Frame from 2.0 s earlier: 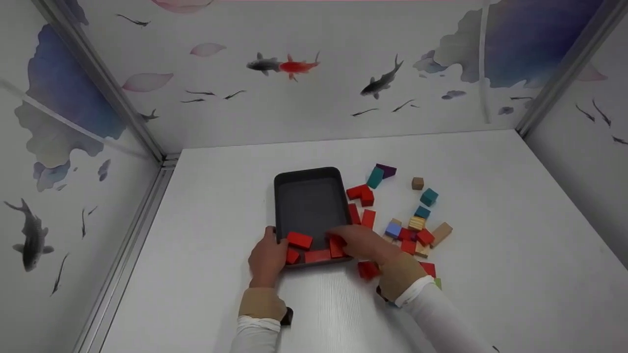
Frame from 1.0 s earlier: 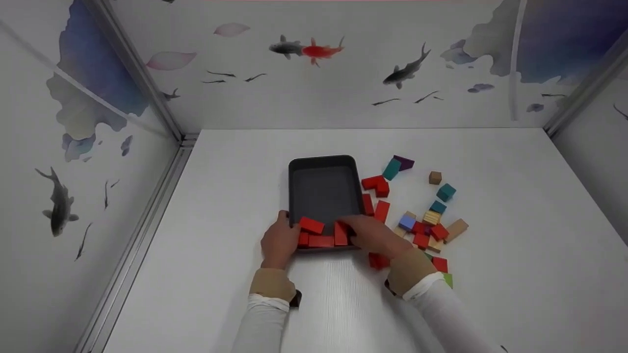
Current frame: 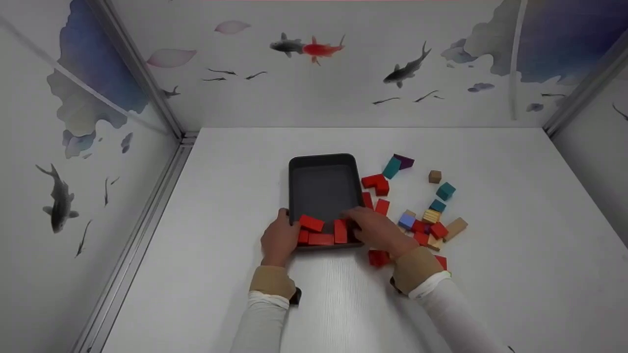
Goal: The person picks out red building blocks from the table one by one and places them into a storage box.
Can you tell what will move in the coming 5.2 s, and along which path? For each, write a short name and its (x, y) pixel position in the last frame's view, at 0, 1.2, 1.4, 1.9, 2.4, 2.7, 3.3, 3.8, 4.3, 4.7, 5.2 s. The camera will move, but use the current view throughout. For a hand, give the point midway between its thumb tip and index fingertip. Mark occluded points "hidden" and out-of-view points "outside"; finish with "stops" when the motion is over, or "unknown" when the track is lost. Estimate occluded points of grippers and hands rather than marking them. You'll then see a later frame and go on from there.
red rectangular block: (382, 208) (380, 208) (379, 208) (377, 215) (377, 219) (377, 218) (378, 218) (373, 206) (339, 214) stops
right hand: (350, 226) (377, 218) (376, 220) (377, 222) (376, 222) (376, 221) (376, 219) (371, 207) (341, 213) stops

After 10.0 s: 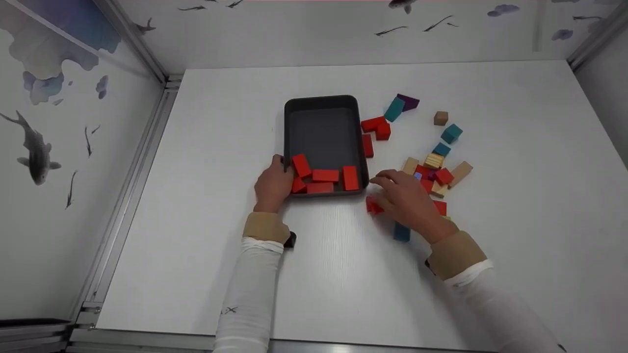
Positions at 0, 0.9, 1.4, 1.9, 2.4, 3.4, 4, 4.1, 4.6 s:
small red block: hidden (383, 203) (378, 198) (372, 186) (366, 175) (357, 173) (352, 187) stops
right hand: (375, 192) (382, 210) (380, 206) (373, 191) (370, 183) (361, 178) (356, 186) (357, 185) (355, 176)

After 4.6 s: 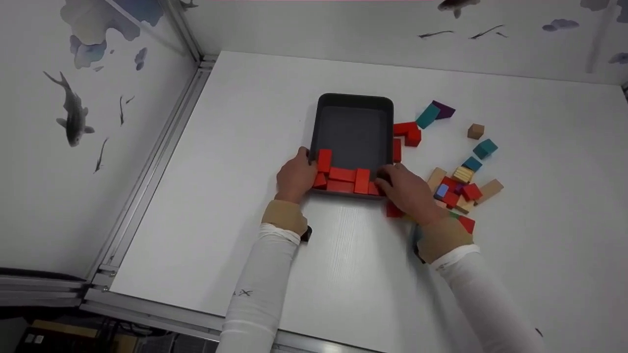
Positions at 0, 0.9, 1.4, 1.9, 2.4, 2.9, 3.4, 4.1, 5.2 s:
red rectangular block: (396, 150) (396, 150) (396, 146) (394, 148) (395, 157) (397, 167) (400, 175) (402, 178) (380, 169)
right hand: (379, 179) (394, 168) (394, 160) (390, 152) (392, 162) (395, 175) (396, 183) (398, 181) (377, 170)

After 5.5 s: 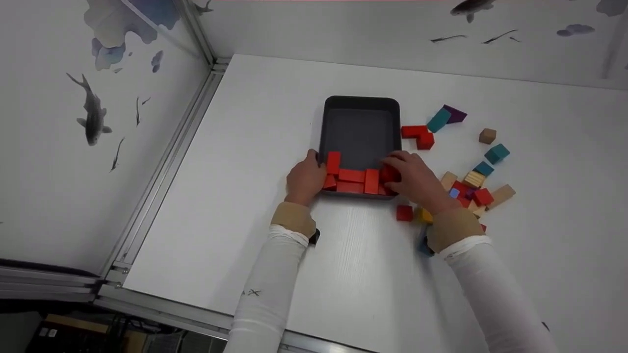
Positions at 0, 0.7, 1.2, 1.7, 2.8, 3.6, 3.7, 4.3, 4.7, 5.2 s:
right hand: (387, 175) (384, 178) (383, 179) (382, 177) (385, 174) (401, 168) (407, 169) (403, 204) (402, 213) (401, 212)

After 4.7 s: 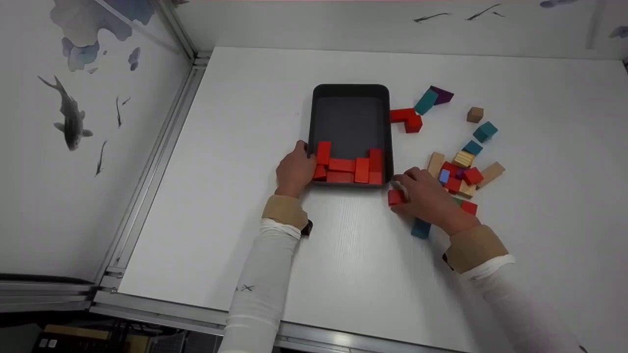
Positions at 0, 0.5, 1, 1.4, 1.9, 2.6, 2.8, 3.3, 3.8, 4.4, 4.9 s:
red cube block: (395, 197) (395, 193) (394, 193) (396, 187) (398, 180) (399, 157) (389, 156) (369, 160) (365, 145) (355, 151) (357, 151)
right hand: (395, 198) (393, 197) (392, 197) (392, 191) (392, 182) (393, 159) (384, 163) (367, 167) (361, 149) (353, 152) (353, 151)

